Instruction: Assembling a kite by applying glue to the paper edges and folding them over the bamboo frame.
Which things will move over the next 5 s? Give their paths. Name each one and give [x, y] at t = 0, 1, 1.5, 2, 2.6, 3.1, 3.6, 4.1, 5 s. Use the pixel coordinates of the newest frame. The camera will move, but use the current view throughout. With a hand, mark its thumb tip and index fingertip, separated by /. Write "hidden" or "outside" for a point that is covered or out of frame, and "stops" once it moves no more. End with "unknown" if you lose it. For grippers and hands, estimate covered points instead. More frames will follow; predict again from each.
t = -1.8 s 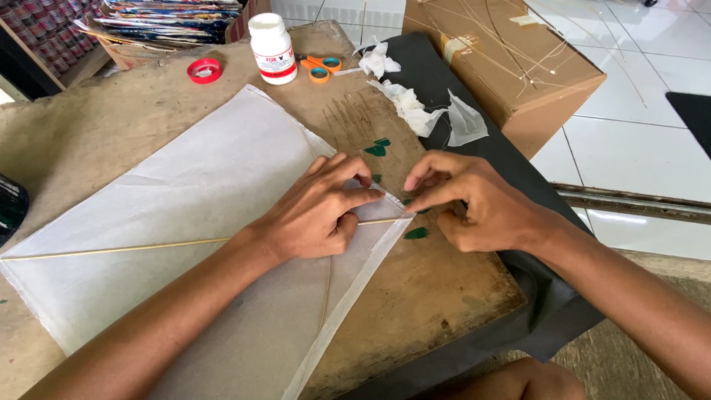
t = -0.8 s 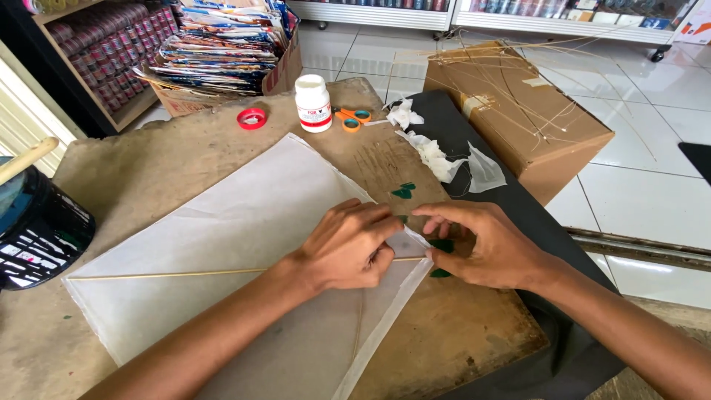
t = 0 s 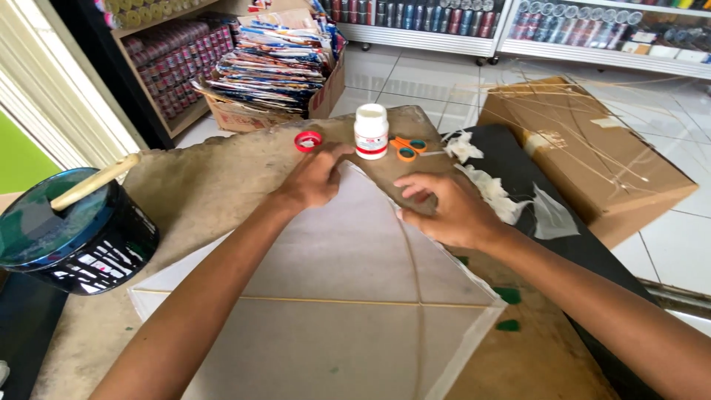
white paper kite with bamboo frame: [333, 300] [339, 305] [334, 318] [332, 330] [332, 323] stops
left hand: [332, 171]/[353, 155] [336, 162]/[348, 149] [316, 165]/[328, 149] [304, 169]/[316, 149] [293, 172]/[305, 154] [288, 177]/[301, 162] [289, 180]/[300, 163] [288, 184]/[297, 166] [286, 182]/[292, 161]
right hand: [405, 215]/[396, 185] [352, 181]/[354, 154] [348, 196]/[343, 150] [342, 197]/[337, 150] [333, 197]/[329, 156] [323, 197]/[313, 161] [318, 192]/[307, 159] [307, 189]/[297, 155] [309, 185]/[299, 152]

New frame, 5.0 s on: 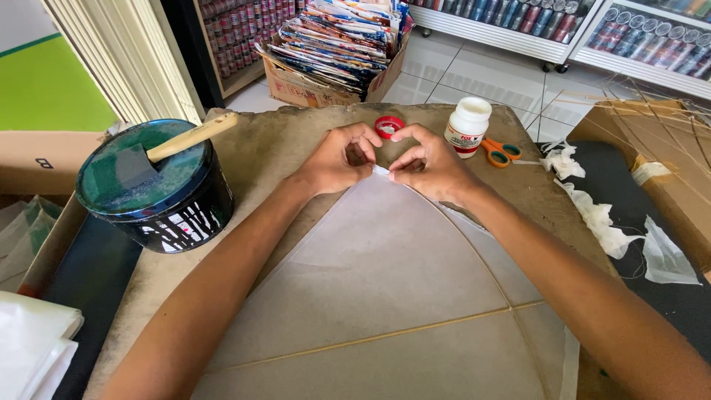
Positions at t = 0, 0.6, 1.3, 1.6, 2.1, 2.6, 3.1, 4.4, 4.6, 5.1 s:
right hand: [395, 177]/[390, 139] [390, 176]/[390, 138] [395, 173]/[392, 136] [395, 175]/[391, 137] [395, 178]/[390, 140] [395, 177]/[387, 137] [394, 183]/[383, 141] [396, 181]/[372, 147] [396, 184]/[372, 149] [400, 185]/[370, 155]

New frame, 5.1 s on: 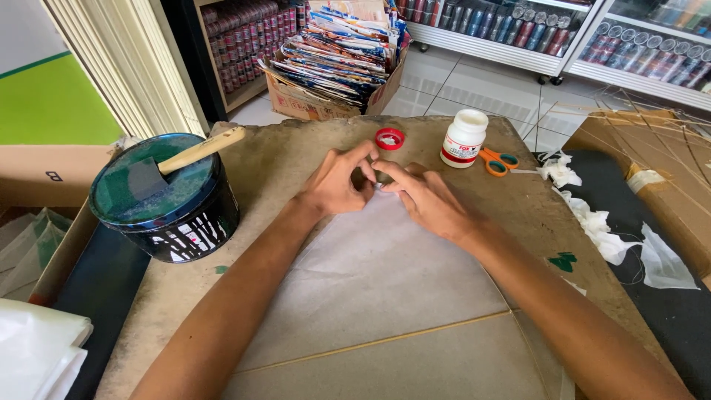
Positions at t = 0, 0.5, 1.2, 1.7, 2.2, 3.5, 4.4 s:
left hand: [367, 187]/[377, 163] [360, 188]/[378, 160] [381, 194]/[389, 174] [406, 194]/[412, 178] [392, 195]/[402, 181] [386, 197]/[392, 188] [387, 197]/[387, 190]
right hand: [402, 195]/[373, 165] [407, 199]/[383, 156] [432, 202]/[418, 157] [427, 201]/[419, 157] [417, 205]/[409, 159] [416, 206]/[405, 169] [417, 211]/[410, 178]

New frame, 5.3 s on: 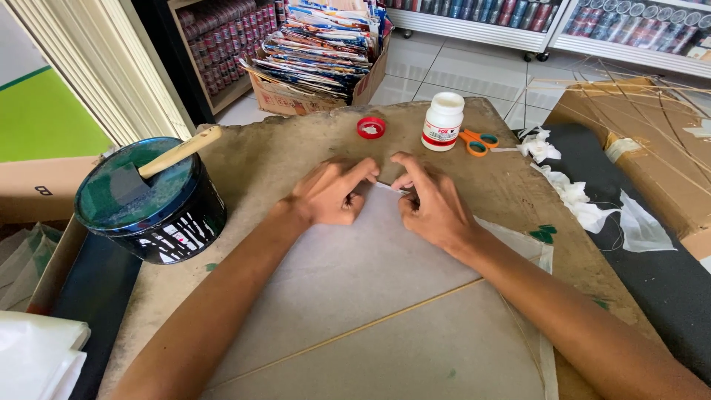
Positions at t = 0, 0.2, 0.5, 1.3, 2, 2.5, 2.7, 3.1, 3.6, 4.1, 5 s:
white paper kite with bamboo frame: [391, 311] [391, 310] [392, 309] [395, 309] [400, 307] [405, 309] [404, 313] [405, 320] [404, 317] [400, 312] [400, 313]
left hand: [355, 194]/[373, 177] [354, 193]/[377, 179] [363, 193]/[387, 179] [372, 195]/[379, 165] [409, 192]/[412, 177] [400, 196]/[413, 189] [388, 197]/[400, 192] [371, 202]/[383, 197] [371, 205]/[381, 194] [377, 197]/[382, 186] [374, 198]/[378, 194]
right hand: [407, 197]/[391, 159] [408, 196]/[391, 157] [408, 196]/[394, 156] [433, 199]/[426, 157] [430, 202]/[418, 160] [447, 205]/[435, 159] [442, 206]/[428, 163] [420, 209]/[405, 166] [412, 203]/[398, 163] [413, 201]/[398, 170] [412, 203]/[394, 177]

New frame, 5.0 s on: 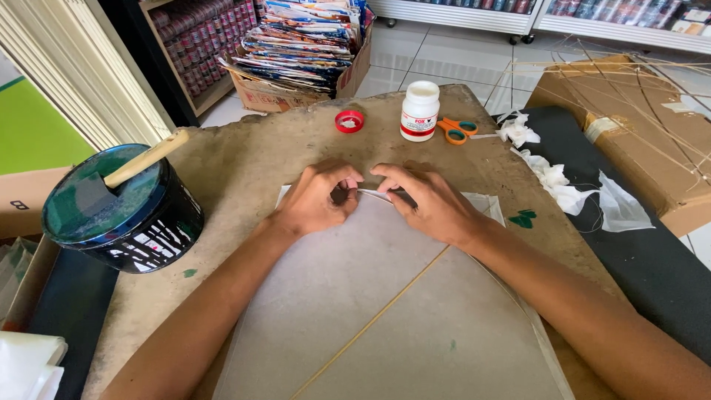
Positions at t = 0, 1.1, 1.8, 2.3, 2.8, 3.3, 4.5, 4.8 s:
left hand: [353, 193]/[356, 189] [332, 196]/[343, 180] [324, 201]/[342, 191] [323, 203]/[346, 194] [323, 202]/[348, 192] [322, 202]/[348, 194] [332, 203]/[356, 210] [317, 194]/[349, 194]

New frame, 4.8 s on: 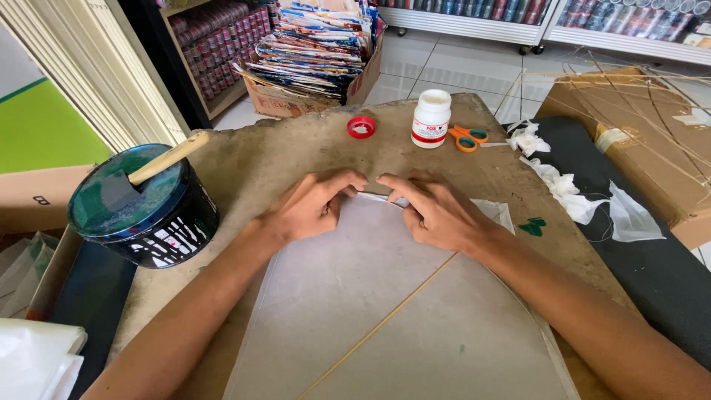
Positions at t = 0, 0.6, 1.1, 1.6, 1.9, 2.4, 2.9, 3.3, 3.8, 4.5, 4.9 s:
left hand: [331, 194]/[362, 195] [315, 201]/[348, 183] [323, 201]/[344, 193] [350, 192]/[359, 181] [411, 205]/[412, 184] [428, 204]/[434, 196] [428, 205]/[434, 200] [430, 205]/[436, 199] [429, 204]/[438, 198] [418, 211]/[440, 202] [410, 213]/[439, 204]
right hand: [412, 204]/[377, 180] [409, 204]/[370, 178] [409, 204]/[371, 180] [424, 198]/[396, 153] [465, 209]/[448, 155] [476, 209]/[462, 166] [470, 208]/[456, 172] [470, 207]/[453, 176] [473, 212]/[456, 180] [477, 213]/[457, 180] [481, 212]/[458, 181]

